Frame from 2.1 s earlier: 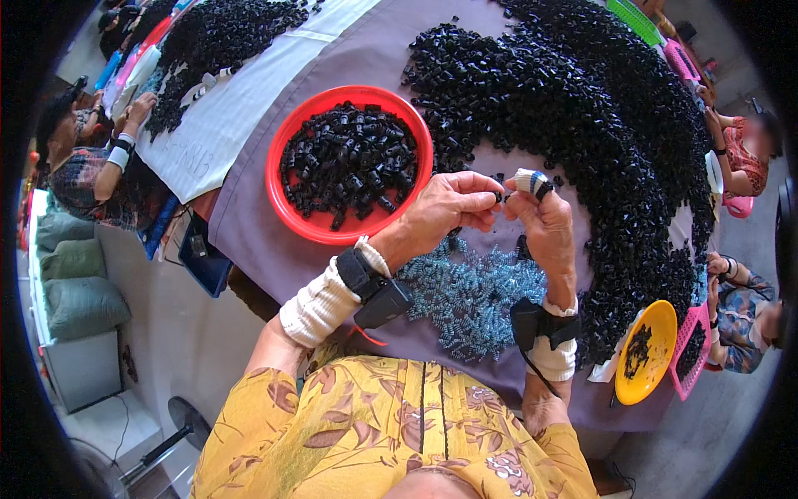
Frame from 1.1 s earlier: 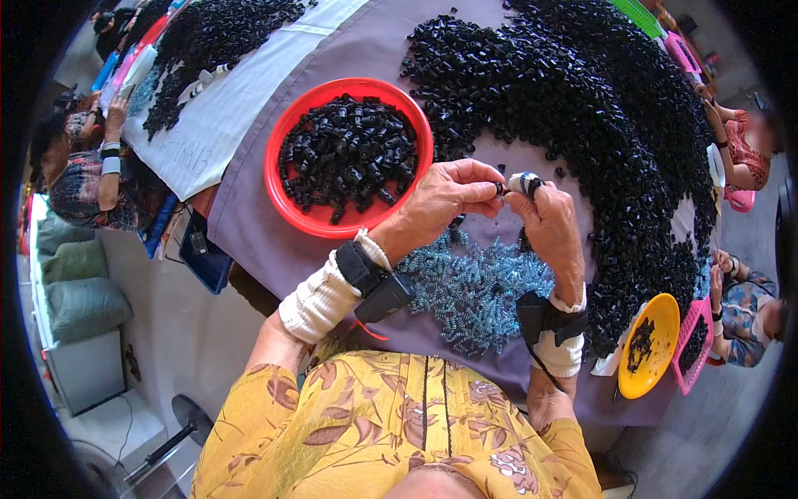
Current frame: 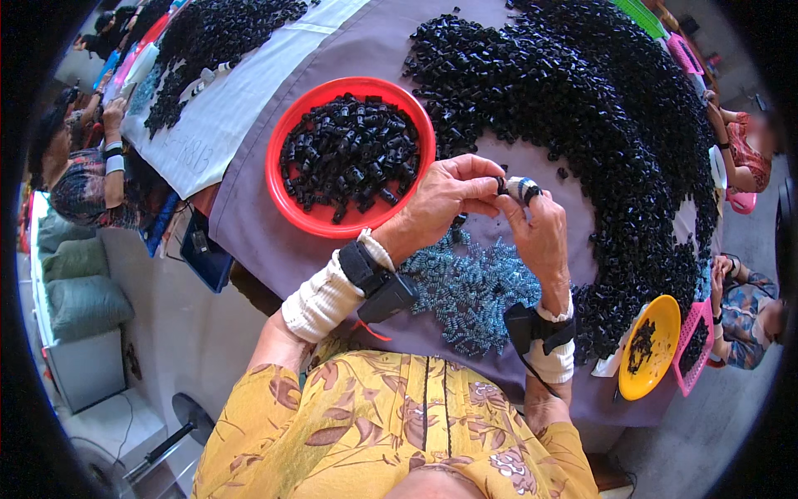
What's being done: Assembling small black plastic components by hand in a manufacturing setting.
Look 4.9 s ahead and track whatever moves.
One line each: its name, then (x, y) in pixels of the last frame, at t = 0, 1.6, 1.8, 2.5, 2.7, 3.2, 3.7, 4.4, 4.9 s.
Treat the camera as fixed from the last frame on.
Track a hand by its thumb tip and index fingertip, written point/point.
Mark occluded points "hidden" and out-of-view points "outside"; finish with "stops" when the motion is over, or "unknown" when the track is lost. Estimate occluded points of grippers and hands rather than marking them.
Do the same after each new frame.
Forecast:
left hand: (491, 179)/(499, 175) (503, 192)/(508, 186) (502, 191)/(508, 184) (497, 194)/(505, 190) (497, 194)/(504, 189) (496, 194)/(505, 189) (495, 194)/(506, 186) stops
right hand: (501, 200)/(509, 194) (519, 192)/(524, 193) (516, 190)/(522, 193) (513, 193)/(519, 196) (513, 195)/(519, 197) (516, 199)/(518, 199) (513, 195)/(517, 198) (511, 191)/(515, 199) (497, 201)/(508, 199)

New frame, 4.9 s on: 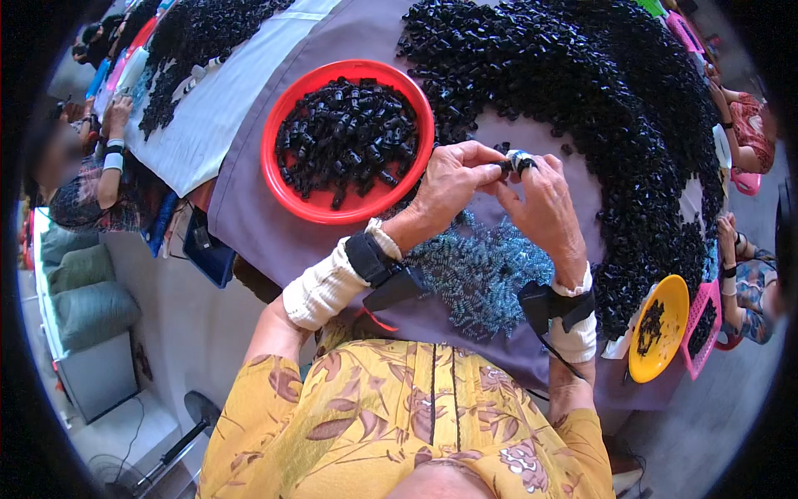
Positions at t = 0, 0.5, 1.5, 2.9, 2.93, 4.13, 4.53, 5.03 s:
small black plastic clip: (506, 166) (512, 173) (520, 177) (513, 180) (514, 180) (506, 160) hidden hidden
left hand: (499, 168)/(506, 161) (500, 163)/(510, 173) (513, 164)/(523, 172) (500, 159)/(507, 183) (501, 161)/(507, 183) (475, 150)/(480, 151) (466, 130)/(475, 129) (455, 136)/(462, 133)
right hand: (502, 180)/(514, 178) (505, 179)/(515, 172) (499, 181)/(520, 171) (503, 185)/(522, 188) (502, 185)/(522, 189) (509, 172)/(518, 172) (515, 184)/(520, 167) (509, 199)/(511, 183)

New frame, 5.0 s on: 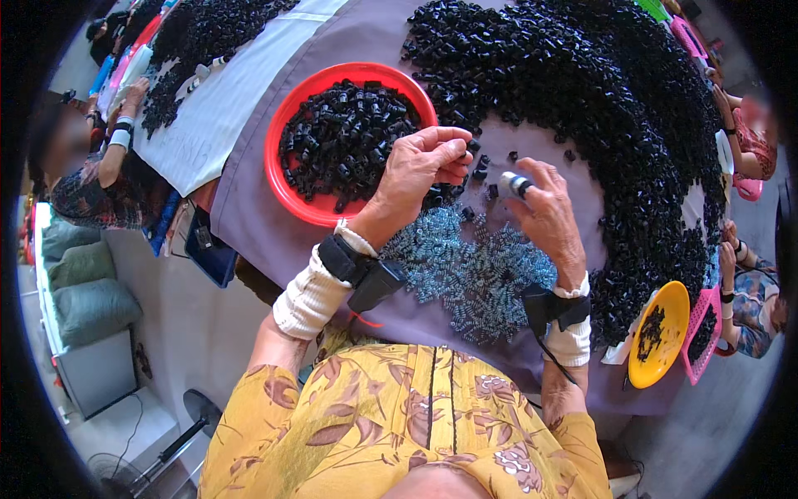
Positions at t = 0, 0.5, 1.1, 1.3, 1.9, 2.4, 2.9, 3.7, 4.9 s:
small black plastic clip half: (493, 191) (489, 194) (479, 176) (481, 175) (494, 193) (498, 202) (500, 201) (500, 193) (486, 164)
left hand: (458, 141)/(466, 137) (465, 152)/(470, 148) (473, 176)/(475, 161) (479, 182)/(486, 168) (490, 201)/(497, 185) (496, 211)/(503, 198) (496, 210)/(503, 198) (498, 203)/(503, 192) (486, 172)/(489, 161)
right hand: (512, 203)/(513, 187) (500, 205)/(511, 203) (489, 197)/(497, 195) (506, 189)/(517, 193) (507, 197)/(523, 204) (509, 206)/(516, 198) (509, 201)/(515, 197) (512, 187)/(516, 184) (512, 184)/(521, 171)

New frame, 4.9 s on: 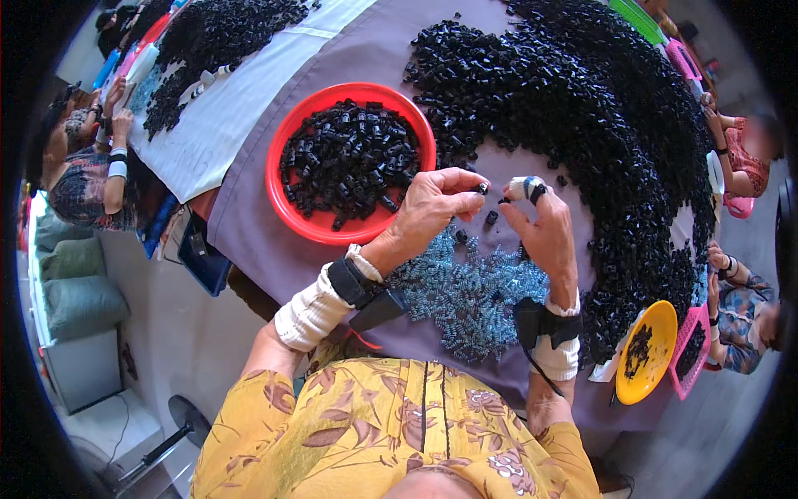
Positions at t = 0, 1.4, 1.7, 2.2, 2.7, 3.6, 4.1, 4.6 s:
small black plastic clip half: (481, 190) (495, 199) (491, 199) (494, 202) (494, 203) (496, 207) (503, 210) (506, 213)
left hand: (481, 198)/(484, 186) (493, 208)/(498, 193) (491, 206)/(497, 192) (490, 210)/(498, 196) (486, 212)/(500, 198) (491, 210)/(498, 200) (494, 200)/(502, 212) (499, 202)/(506, 213)
right hand: (505, 209)/(514, 197) (506, 203)/(519, 191) (498, 209)/(511, 194) (504, 208)/(514, 203) (506, 211)/(510, 211) (488, 220)/(502, 215) (494, 214)/(508, 209) (491, 213)/(514, 214)

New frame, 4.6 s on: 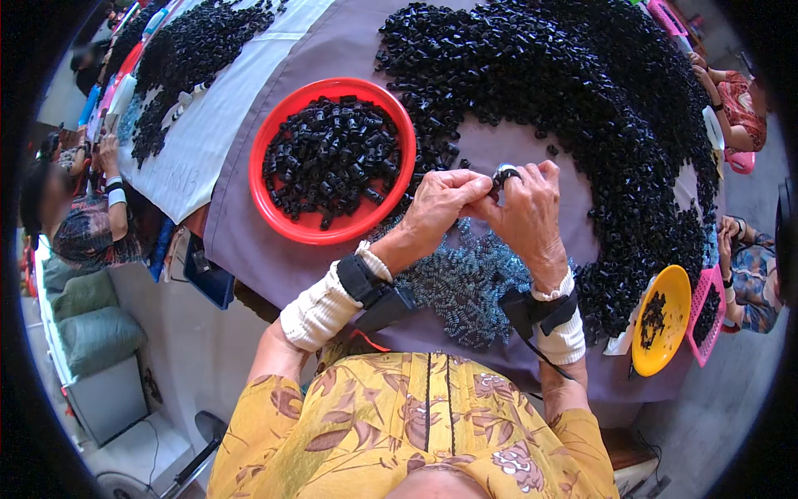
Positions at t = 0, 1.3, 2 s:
right hand: (477, 191)/(503, 189) (489, 196)/(507, 198) (484, 203)/(503, 206)

